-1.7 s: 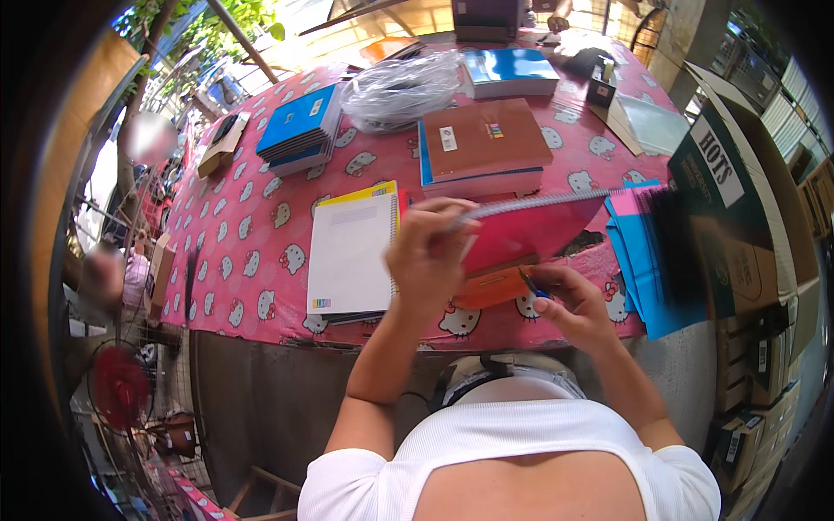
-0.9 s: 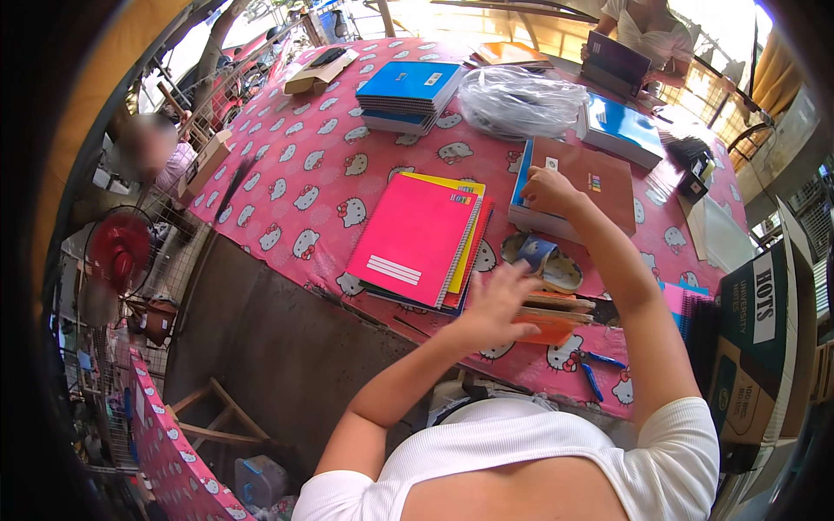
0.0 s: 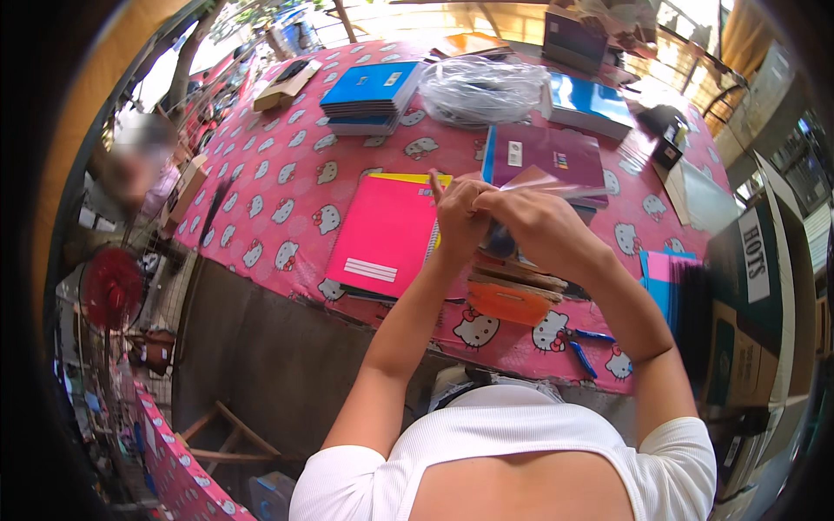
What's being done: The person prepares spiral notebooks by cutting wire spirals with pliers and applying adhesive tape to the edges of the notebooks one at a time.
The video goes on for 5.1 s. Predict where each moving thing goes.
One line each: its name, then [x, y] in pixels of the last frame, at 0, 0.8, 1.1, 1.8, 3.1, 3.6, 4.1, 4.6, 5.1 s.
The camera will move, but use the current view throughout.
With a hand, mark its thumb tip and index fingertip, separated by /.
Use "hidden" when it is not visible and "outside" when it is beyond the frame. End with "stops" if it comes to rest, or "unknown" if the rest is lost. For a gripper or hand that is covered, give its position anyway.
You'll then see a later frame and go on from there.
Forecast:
brown notebook: [541, 189] [516, 272] [526, 264] [523, 267] [504, 279] [506, 270] [517, 267] [529, 279] [533, 279]
small blue-strapped slipper: [502, 244] [502, 244] [502, 244] [502, 244] [502, 244] [636, 273] [602, 254] [592, 238] [624, 232]
wire spiral coil: hidden hidden [689, 273] [621, 298] [611, 314] [603, 298] [593, 280] [575, 273] [554, 271]
left hand: [499, 199]/[487, 183] [560, 282]/[557, 230] [587, 282]/[587, 266] [592, 290]/[582, 279] [575, 312]/[574, 293] [580, 293]/[569, 279] [579, 291]/[573, 251] [544, 276]/[526, 253] [530, 275]/[509, 254]
right hand: [525, 210]/[505, 183] [564, 313]/[565, 293] [665, 279]/[673, 280] [614, 299]/[620, 285] [559, 257]/[562, 232] [621, 290]/[619, 255] [614, 277]/[612, 245] [599, 270]/[592, 237] [589, 266]/[580, 232]

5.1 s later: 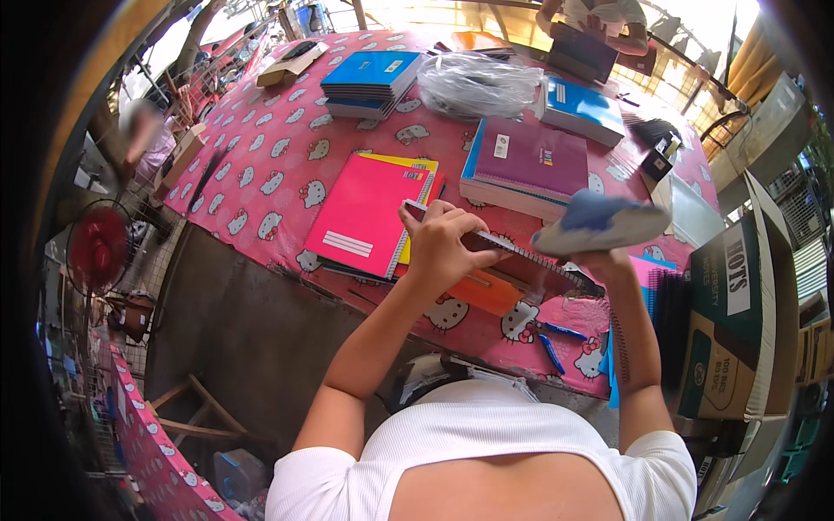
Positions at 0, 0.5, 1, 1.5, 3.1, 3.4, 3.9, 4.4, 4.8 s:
brown notebook: [502, 260] [503, 256] [515, 250] [506, 242] [568, 275] [563, 274] [367, 195] [360, 211] [360, 211]
blue-handled pliers: [550, 339] [550, 339] [550, 339] [550, 339] [538, 294] [546, 303] [568, 346] stops
small blue-strapped slipper: [599, 224] [545, 219] [496, 202] [465, 183] [506, 229] stops
wire spiral coil: [524, 254] [517, 246] [518, 232] [506, 226] [587, 259] [581, 257] [372, 187] [404, 214] [404, 214]
left hand: [499, 256]/[480, 234] [495, 245]/[473, 227] [469, 228]/[438, 197] [433, 215]/[414, 189] [534, 257]/[541, 248] [530, 255]/[537, 244] [275, 101]/[274, 96] [415, 133]/[418, 101] [479, 390]/[518, 343]
right hand: [561, 254]/[554, 221] [536, 243]/[525, 212] [513, 224]/[496, 194] [486, 208]/[469, 177] [548, 301]/[546, 289] [530, 311]/[548, 291] [561, 346]/[581, 338] [559, 246]/[566, 234] [488, 179]/[477, 172]

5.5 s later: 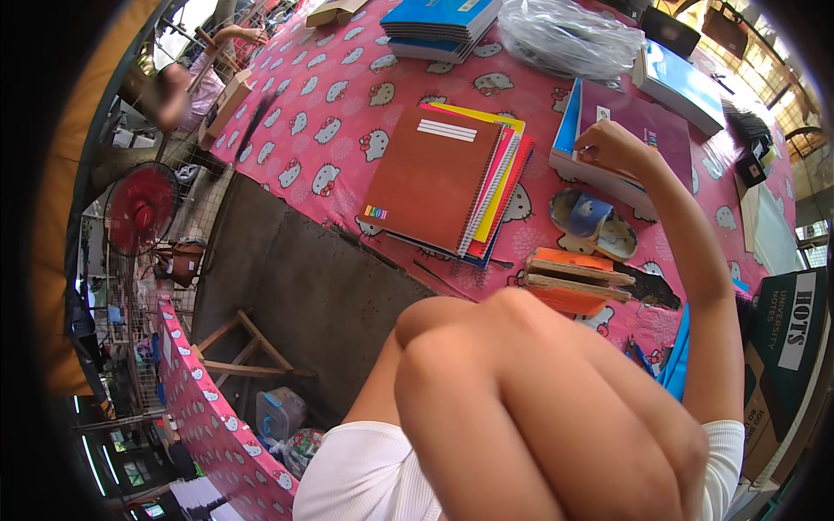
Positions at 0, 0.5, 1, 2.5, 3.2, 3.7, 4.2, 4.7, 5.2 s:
orange notebook: hidden [604, 161] [629, 104] [629, 268] [600, 264] [582, 253] stops
purple notebook: [639, 137] [653, 128] [681, 53] [648, 149] stops
wire spiral coil: hidden hidden hidden hidden hidden [721, 295] [681, 311] [674, 317] [670, 318]
left hand: outside [569, 168]/[572, 150] [560, 65]/[553, 63] [546, 252]/[537, 231] [601, 287]/[572, 228] [645, 303]/[656, 290] [655, 311]/[654, 299] [656, 318]/[653, 303] [654, 319]/[649, 310]
right hand: [588, 156]/[576, 148] [589, 138]/[586, 134] [691, 21]/outside [624, 286]/[630, 274] [611, 304]/[618, 290] [705, 303]/[714, 306] [685, 301]/[684, 298] [668, 322]/[675, 310] [666, 329]/[673, 315]

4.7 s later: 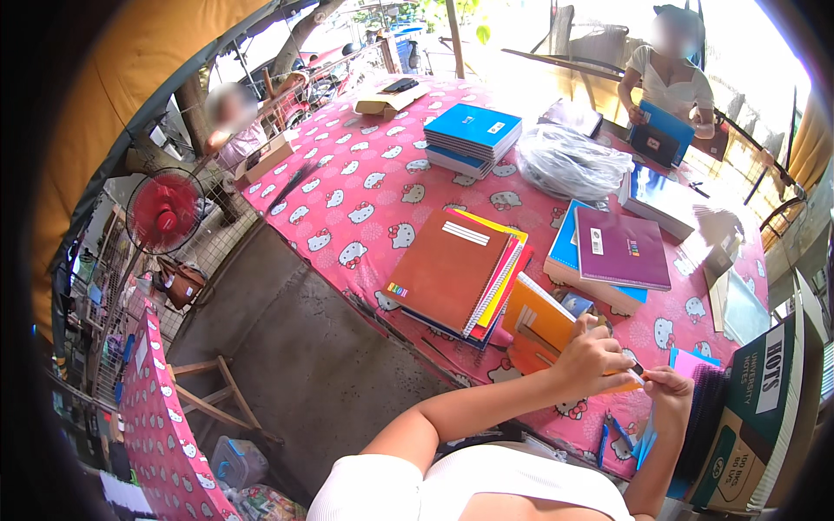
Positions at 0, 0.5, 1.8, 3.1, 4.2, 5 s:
orange notebook: [563, 328] [565, 330] [559, 336] [558, 339] [577, 353] [581, 349]
small blue-strapped slipper: [580, 309] [580, 309] [580, 309] [659, 328] [624, 340] [630, 294]
wire spiral coil: [646, 379] [643, 380] [637, 376] [636, 376] [610, 365] [599, 342]
left hand: [630, 375]/[627, 365] [628, 377]/[623, 371] [619, 369]/[620, 361] [614, 373]/[611, 355] [591, 356]/[584, 331] [556, 321]/[539, 291]
right hand: [642, 384]/[647, 374] [640, 390]/[645, 377] [637, 381]/[645, 372] [640, 340]/[649, 323] [629, 354]/[628, 327] [594, 323]/[589, 295]

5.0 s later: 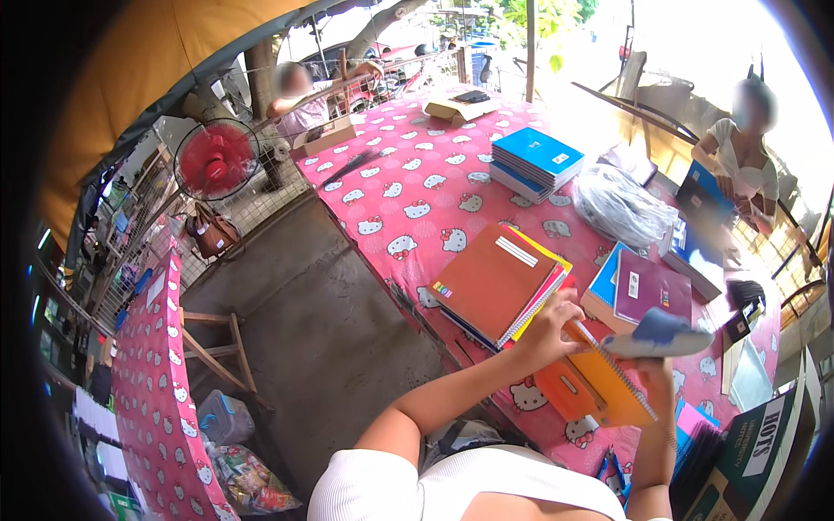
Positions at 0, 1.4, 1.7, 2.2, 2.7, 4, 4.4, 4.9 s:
orange notebook: [606, 379] [600, 372] [618, 381] [643, 386] [648, 394] [498, 287] stops
purple notebook: [653, 290] [653, 290] [653, 290] [653, 290] [653, 290] [656, 296] [623, 323] [651, 369]
blue-handled pliers: [612, 468] [601, 470] [616, 476] [660, 402] [640, 413] [599, 446] stops
small blue-strapped slipper: [658, 337] hidden hidden hidden [606, 351] stops
wire spiral coil: [623, 375] [620, 355] [644, 358] [671, 376] [667, 384] hidden hidden hidden
left hand: [589, 348]/[580, 317] [581, 309]/[583, 303] [611, 323]/[609, 313] [643, 368]/[643, 357] [635, 386]/[643, 375] [575, 392]/[607, 378] [601, 345]/[610, 319] [612, 351]/[611, 332]
right hand: [619, 359]/[620, 332] [589, 473]/[618, 454] [599, 488]/[621, 478] [624, 423]/[659, 398] [636, 435]/[622, 412] [619, 323]/[621, 305] [631, 347]/[623, 327] [638, 408]/[654, 395]

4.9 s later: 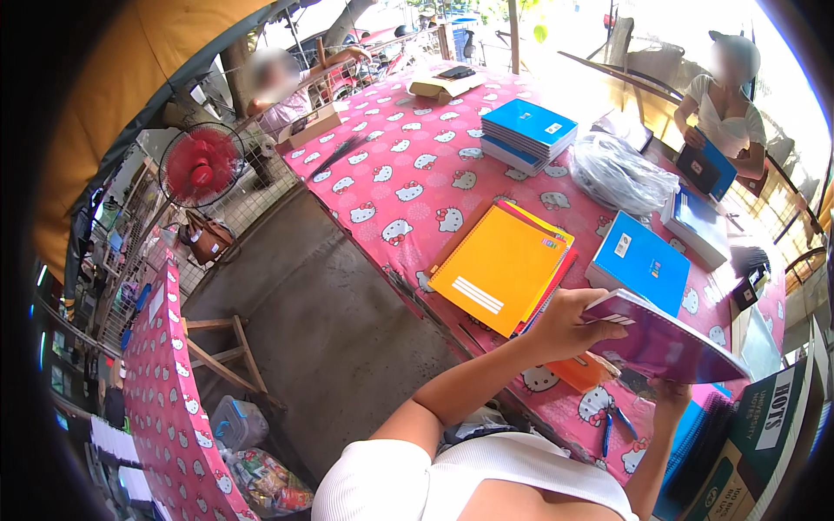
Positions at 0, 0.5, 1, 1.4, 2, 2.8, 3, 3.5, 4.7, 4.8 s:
purple notebook: [662, 343] [641, 344] [641, 333] [632, 332] [617, 353] [597, 337] [603, 341] [605, 341] [599, 341] [598, 345]
wire spiral coil: hidden hidden hidden hidden hidden hidden [716, 406] [667, 391] stops
left hand: [623, 330]/[620, 310] [596, 324]/[593, 302] [603, 314]/[598, 292] [594, 317]/[591, 289] [616, 340]/[599, 285] [645, 371]/[645, 363] [649, 375]/[652, 362] [652, 382]/[654, 370] [651, 386]/[650, 374] [644, 392]/[647, 381]
right hand: [650, 382]/[665, 367] [629, 381]/[638, 370] [634, 373]/[643, 365] [624, 374]/[632, 365] [619, 390]/[635, 373] [692, 422]/[703, 424] [703, 412]/[708, 409] [667, 400]/[676, 386] [669, 389]/[671, 381] [667, 393]/[670, 384]

